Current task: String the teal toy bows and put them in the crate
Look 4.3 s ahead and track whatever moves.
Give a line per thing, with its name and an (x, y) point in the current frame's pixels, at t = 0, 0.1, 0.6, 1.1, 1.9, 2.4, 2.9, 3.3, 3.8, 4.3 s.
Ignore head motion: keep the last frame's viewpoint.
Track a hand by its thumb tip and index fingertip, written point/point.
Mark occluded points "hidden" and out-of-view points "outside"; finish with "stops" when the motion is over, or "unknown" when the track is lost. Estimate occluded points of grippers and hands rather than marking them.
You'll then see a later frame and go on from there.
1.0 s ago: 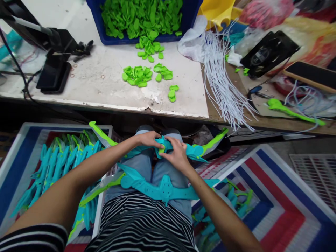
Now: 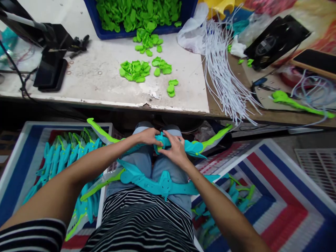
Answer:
teal toy bow with green tips: (165, 185) (165, 185) (165, 185) (165, 185) (162, 184) (162, 183) (164, 183) (163, 177) (159, 173) (158, 176)
small green plastic cap: (171, 94) (171, 94) (171, 92) (176, 104) (163, 181) (162, 182) (165, 182) hidden hidden hidden
small green plastic cap: (171, 89) (171, 89) (171, 89) (171, 89) (171, 89) (171, 89) (171, 89) (177, 94) (180, 104) (159, 173)
left hand: (163, 146)/(158, 141) (162, 146)/(157, 140) (162, 150)/(162, 141) (158, 168)/(160, 158) (164, 172)/(157, 176) (166, 179)/(160, 175) (163, 200)/(168, 174) (161, 185)/(159, 174) (162, 167)/(157, 167) (162, 166)/(155, 168)
right hand: (157, 147)/(161, 132) (158, 147)/(161, 131) (168, 90)/(170, 88) (172, 103)/(174, 100) (163, 188)/(158, 183) (158, 183)/(162, 167) (176, 117)/(172, 113) (176, 90)/(171, 89) (173, 111)/(174, 106) (158, 181)/(155, 175)

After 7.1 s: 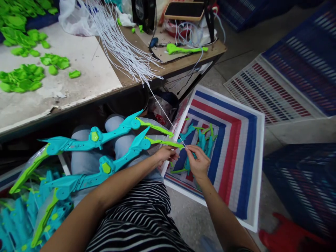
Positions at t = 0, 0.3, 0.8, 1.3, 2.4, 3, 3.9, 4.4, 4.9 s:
teal toy bow with green tips: (95, 139) (95, 139) (95, 139) (95, 139) (97, 139) (96, 138) (103, 138) (104, 134) (104, 128)
white bowstring: (162, 109) (159, 108) (135, 173) (135, 174) hidden hidden (169, 175) hidden hidden
white bowstring: hidden hidden hidden hidden (157, 102) (157, 101) (109, 147) (115, 143) (54, 160)
left hand: (175, 152)/(180, 152) (182, 152)/(182, 154) (90, 196)/(80, 208) (79, 198)/(81, 197) (167, 139)/(169, 140) (170, 139)/(170, 141) (18, 167)/(25, 170) (74, 169)/(80, 167) outside
right hand: (187, 149)/(185, 149) (182, 150)/(181, 149) (182, 150)/(185, 137) (159, 89)/(159, 89) (173, 134)/(173, 136) (172, 136)/(172, 137) (162, 127)/(164, 118) (87, 148)/(71, 141) (86, 138)/(82, 130)

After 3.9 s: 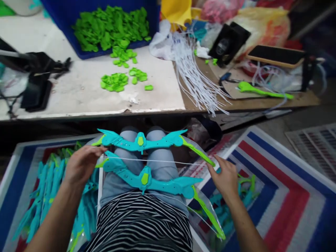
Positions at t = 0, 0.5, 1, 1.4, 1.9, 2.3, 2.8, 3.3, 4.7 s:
teal toy bow with green tips: (141, 143) (142, 140) (146, 136) (143, 136) (135, 139) (118, 142) (116, 144) (121, 144) (125, 148)
white bowstring: (158, 161) (153, 161) (72, 164) (81, 156) (85, 152) (67, 159) (76, 161) (80, 150) (78, 163)
left hand: (95, 148)/(97, 152) (121, 165)/(124, 164) (65, 140)/(70, 144) (68, 129)/(69, 133) (68, 123)/(69, 123) (62, 132)/(69, 132) (68, 133)/(72, 133) (75, 136)/(79, 134) (62, 134)/(62, 134)
right hand: (209, 160)/(213, 151) (130, 148)/(121, 136) (134, 140)/(131, 131) (134, 140)/(132, 131) (135, 141)/(132, 132) (74, 127)/(73, 124) (65, 133)/(76, 132) (71, 94)/(77, 98) (61, 133)/(58, 136)

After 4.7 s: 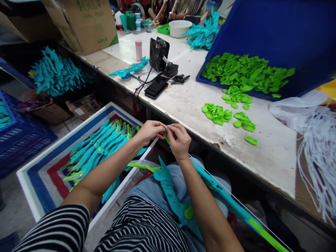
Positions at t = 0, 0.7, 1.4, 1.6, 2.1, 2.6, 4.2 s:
teal toy bow with green tips: (186, 213) (186, 213) (180, 215) (181, 214) (193, 228) (192, 233) (189, 233)
white bowstring: hidden hidden hidden hidden (161, 188) (152, 199) (172, 185)
white bowstring: (231, 195) (166, 152) (173, 188) stops
left hand: (167, 129)/(167, 129) (165, 138)/(168, 140) (136, 198)/(136, 198) (139, 192)/(133, 199) (159, 192)/(163, 188) (147, 152)/(148, 154) (154, 149)/(157, 150)
right hand: (168, 128)/(164, 128) (168, 139)/(165, 140) (139, 164)/(138, 157) (144, 167)/(139, 157) (151, 171)/(151, 161) (155, 169)/(155, 160) (174, 131)/(172, 134)

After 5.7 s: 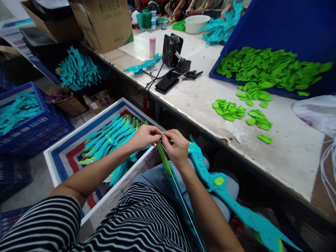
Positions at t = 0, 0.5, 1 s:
teal toy bow with green tips: (217, 183) (217, 183) (221, 197)
teal toy bow with green tips: (188, 218) (183, 226) (188, 224)
white bowstring: (184, 203) (162, 203) (164, 211)
left hand: (160, 137)/(163, 138) (151, 146)/(154, 146) (139, 165)/(144, 163)
right hand: (164, 134)/(160, 135) (155, 144)/(151, 145) (198, 170)/(204, 162)

